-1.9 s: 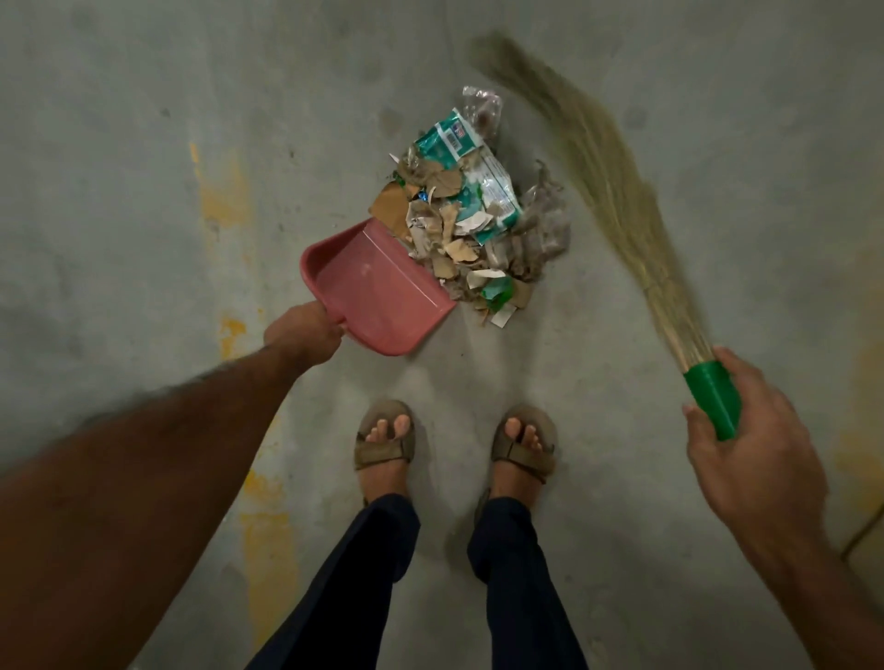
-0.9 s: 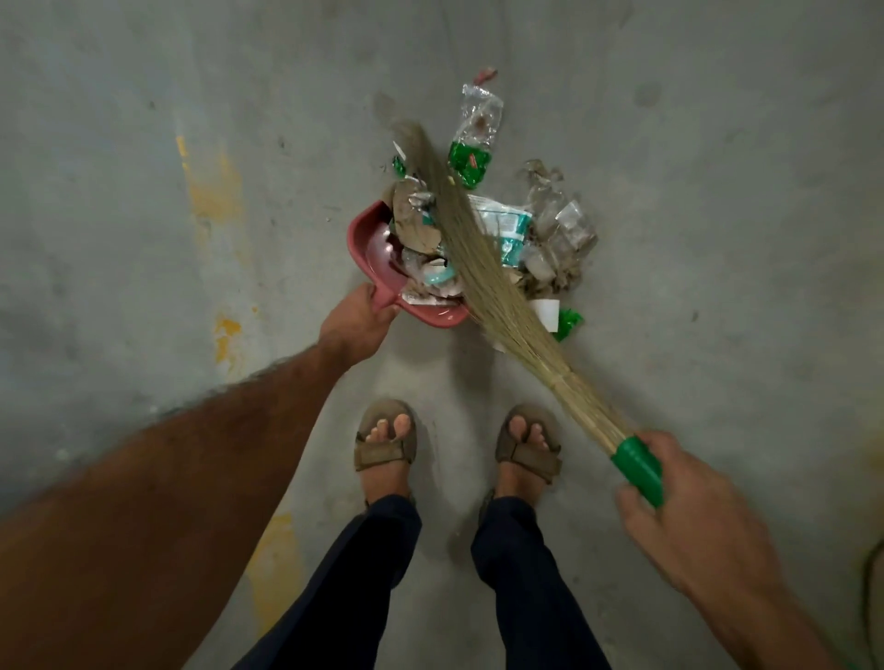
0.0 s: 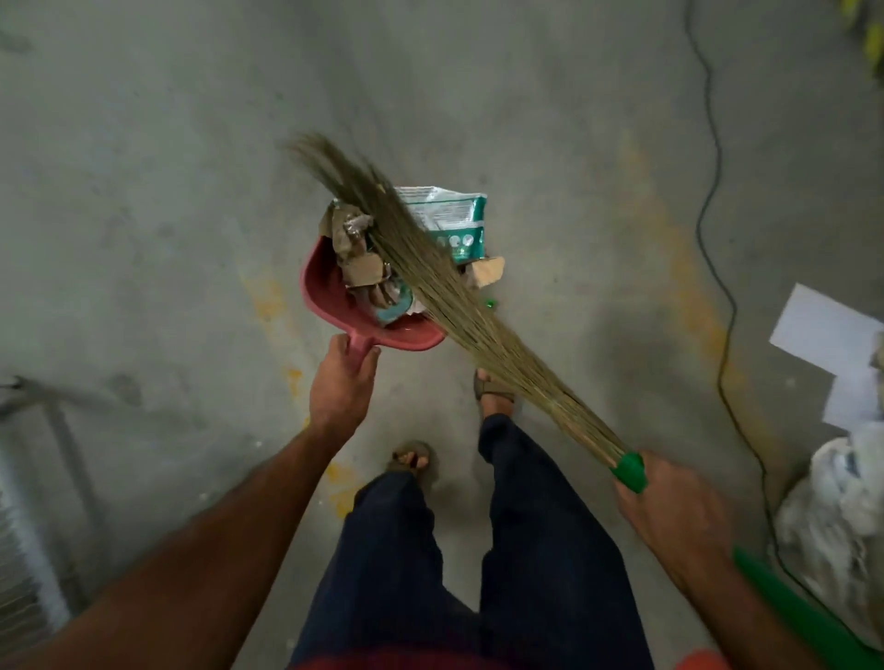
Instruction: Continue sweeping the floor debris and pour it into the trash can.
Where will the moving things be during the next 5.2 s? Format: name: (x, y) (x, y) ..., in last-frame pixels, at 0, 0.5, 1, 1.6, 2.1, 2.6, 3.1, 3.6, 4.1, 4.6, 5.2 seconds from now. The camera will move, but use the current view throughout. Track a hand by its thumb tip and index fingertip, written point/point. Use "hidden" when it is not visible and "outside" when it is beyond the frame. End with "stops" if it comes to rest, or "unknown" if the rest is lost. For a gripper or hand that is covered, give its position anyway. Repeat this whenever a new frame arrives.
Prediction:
red plastic dustpan: (370, 293) (358, 364) outside outside outside outside outside outside outside outside (297, 531)
grass broom with green handle: (511, 359) (558, 556) outside outside outside outside outside outside outside outside (573, 652)
cardboard scraps with teal packet: (407, 249) (439, 251) (766, 459) outside outside outside outside outside outside outside hidden
left hand: (375, 347)/(358, 352) (340, 439)/(319, 431) outside outside outside outside outside outside outside outside (272, 605)/(265, 578)
right hand: (612, 474)/(631, 488) outside outside outside outside outside outside outside outside outside outside

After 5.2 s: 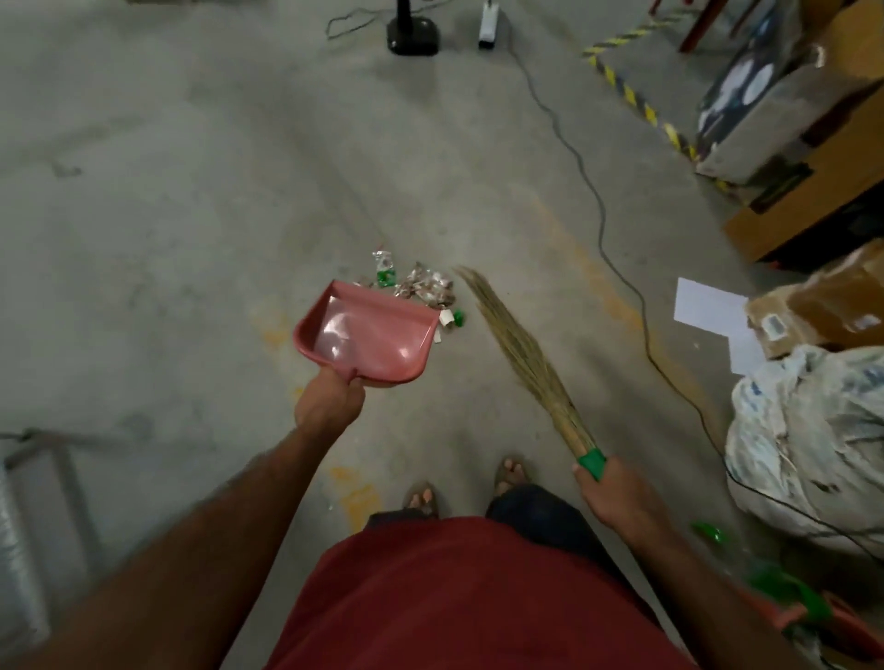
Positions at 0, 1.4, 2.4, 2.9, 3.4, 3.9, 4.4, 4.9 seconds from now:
red plastic dustpan: (367, 333) (378, 295) (372, 336) (365, 344) (365, 330) (364, 346) (390, 334) (393, 319)
grass broom with green handle: (548, 390) (494, 289) (473, 291) (423, 298) (451, 320) (459, 290) (434, 227) (466, 253)
clump of clear plastic and paper scraps: (425, 287) (412, 274) (408, 253) (408, 253) (408, 253) (408, 253) (408, 253) (414, 268)
left hand: (356, 379)/(344, 381) (390, 318)/(385, 331) (389, 360)/(387, 370) (380, 370)/(381, 378) (382, 355)/(381, 363) (383, 369)/(383, 379) (401, 357)/(398, 365) (398, 342)/(392, 348)
right hand: (577, 467)/(598, 483) (528, 303)/(539, 309) (514, 287)/(524, 293) (428, 300)/(437, 310) (497, 318)/(509, 321) (497, 296)/(509, 299) (469, 241)/(470, 233) (501, 262)/(496, 250)

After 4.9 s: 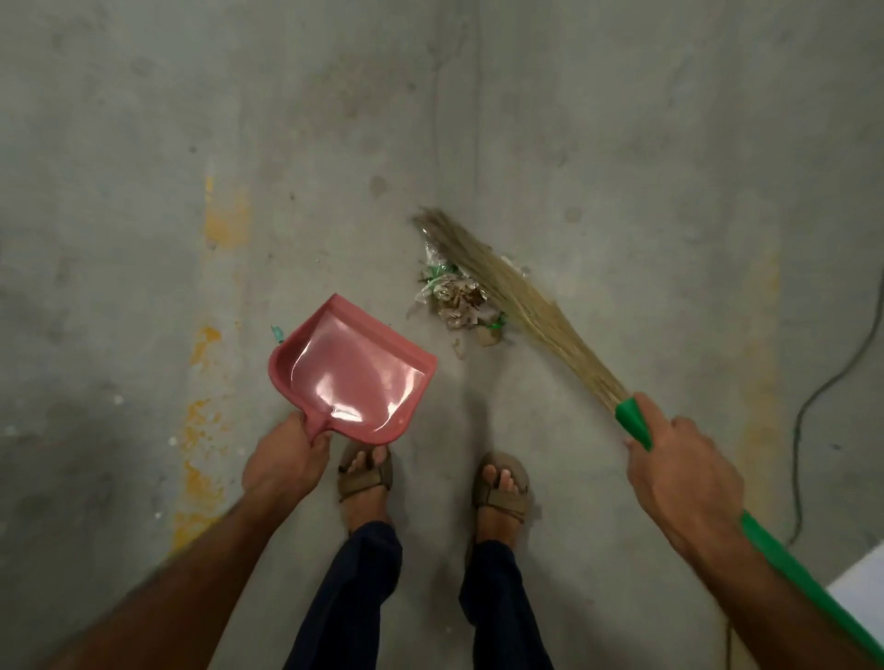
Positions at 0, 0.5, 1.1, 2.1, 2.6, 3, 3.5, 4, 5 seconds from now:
red plastic dustpan: (352, 372) (381, 345) (447, 336) (402, 509) hidden hidden hidden outside outside
grass broom with green handle: (573, 348) (604, 355) (531, 428) outside hidden hidden hidden hidden hidden
clump of clear plastic and paper scraps: (463, 290) (478, 295) (439, 326) (390, 353) outside outside outside outside outside
left hand: (324, 430)/(309, 432) (350, 378)/(334, 371) (421, 364)/(403, 356) outside/(160, 645) unknown
right hand: (631, 436)/(640, 395) (658, 448)/(673, 411) (594, 536)/(603, 484) outside unknown

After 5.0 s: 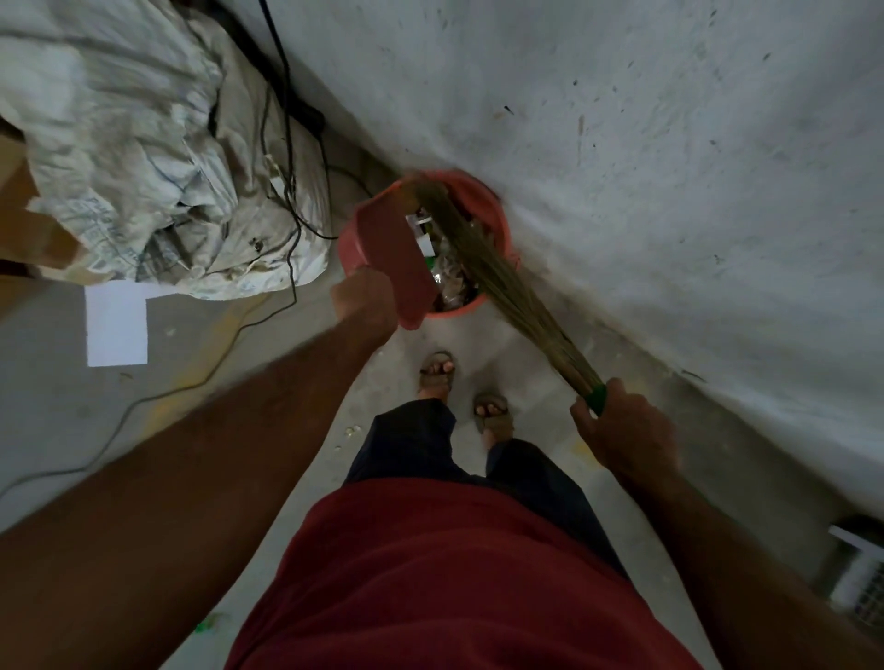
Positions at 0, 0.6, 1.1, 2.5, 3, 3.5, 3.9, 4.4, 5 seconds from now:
red plastic dustpan: (392, 254) (320, 411) outside outside outside outside outside outside outside
grass broom with green handle: (532, 318) (481, 379) (302, 577) outside (202, 662) outside outside outside (254, 662)
crumpled green wrapper: (204, 624) (204, 624) (204, 624) (204, 624) (245, 669) outside stops
left hand: (378, 308)/(366, 291) (326, 472)/(319, 455) outside outside outside outside outside outside outside
right hand: (577, 396)/(606, 407) (566, 437)/(598, 440) (390, 566)/(392, 517) outside (208, 631)/(204, 620) outside outside outside (239, 638)/(248, 632)

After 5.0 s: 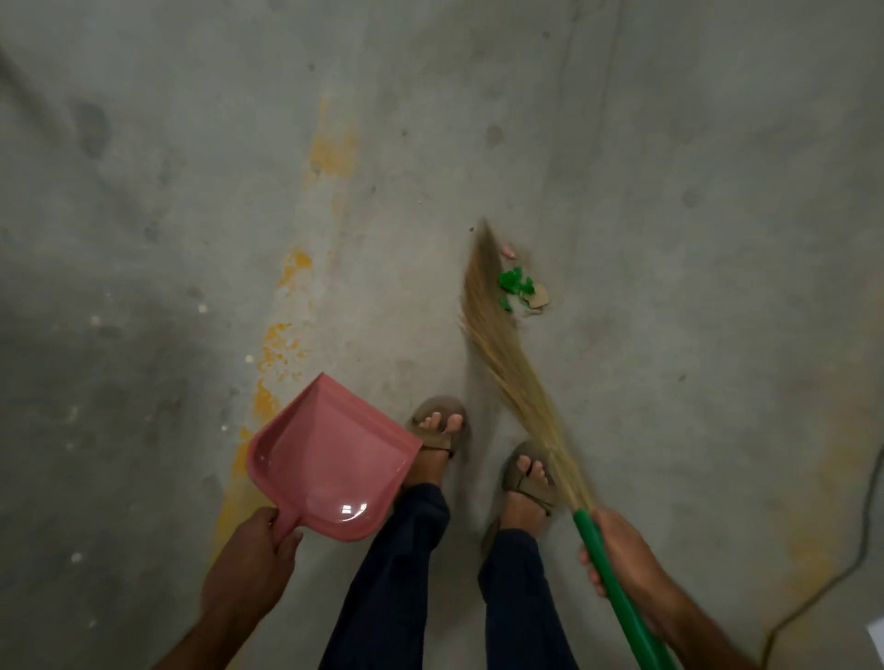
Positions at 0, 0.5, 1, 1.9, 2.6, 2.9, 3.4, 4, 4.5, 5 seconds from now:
red plastic dustpan: (331, 459) (398, 420) (450, 401) (536, 332) (557, 352) (705, 407) hidden hidden hidden hidden
grass broom with green handle: (546, 435) (609, 397) (664, 422) (666, 385) (721, 528) outside hidden hidden hidden hidden
crumpled green wrapper: (515, 283) (515, 283) (515, 283) (545, 326) (500, 316) (545, 295) (696, 398) outside outside outside
left hand: (299, 531)/(286, 528) (363, 484)/(352, 483) (417, 457)/(408, 461) (519, 366)/(501, 355) (502, 428)/(476, 396) (561, 599)/(505, 499) unknown
right hand: (595, 515)/(584, 537) (679, 496)/(670, 487) (718, 496)/(709, 500) (776, 466)/(770, 432) outside outside unknown

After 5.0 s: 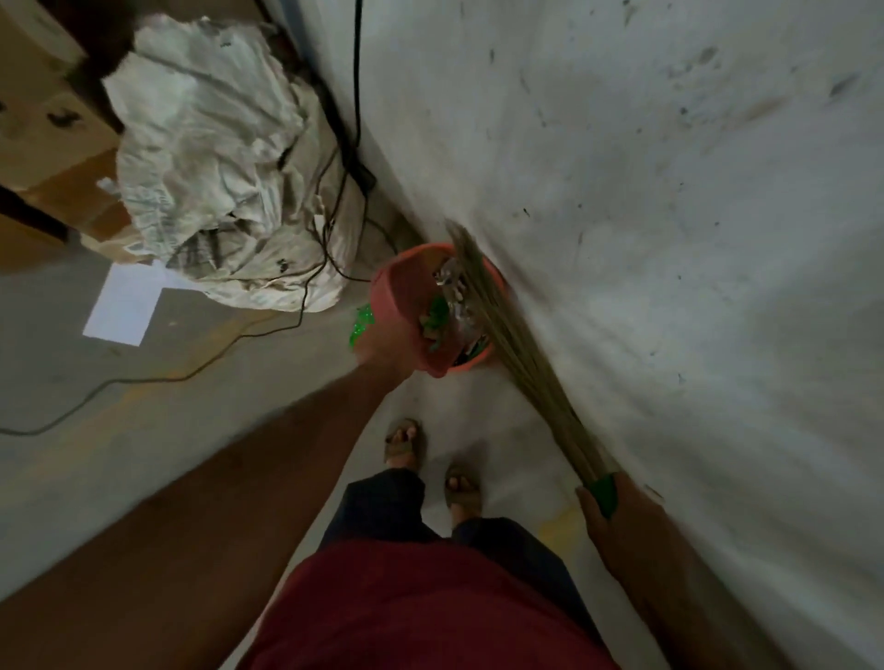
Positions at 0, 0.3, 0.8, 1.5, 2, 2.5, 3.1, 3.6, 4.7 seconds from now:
red plastic dustpan: (418, 312) (405, 263) (375, 289) (439, 300) (288, 522) outside outside outside (264, 486)
grass broom with green handle: (546, 394) (534, 373) (516, 378) (589, 387) (468, 445) (335, 542) outside outside (373, 462)
crumpled green wrapper: (437, 312) hidden hidden hidden (485, 331) stops
left hand: (411, 346)/(403, 328) (393, 306)/(391, 305) (345, 334)/(352, 314) (423, 359)/(414, 327) (325, 578)/(305, 567) outside outside outside (264, 535)/(256, 536)
right hand: (580, 484)/(603, 503) (558, 463)/(579, 480) (544, 466)/(564, 479) (633, 479)/(655, 494) (554, 494)/(574, 484) (411, 549)/(426, 511) outside/(321, 649) outside/(296, 658) (417, 510)/(431, 519)

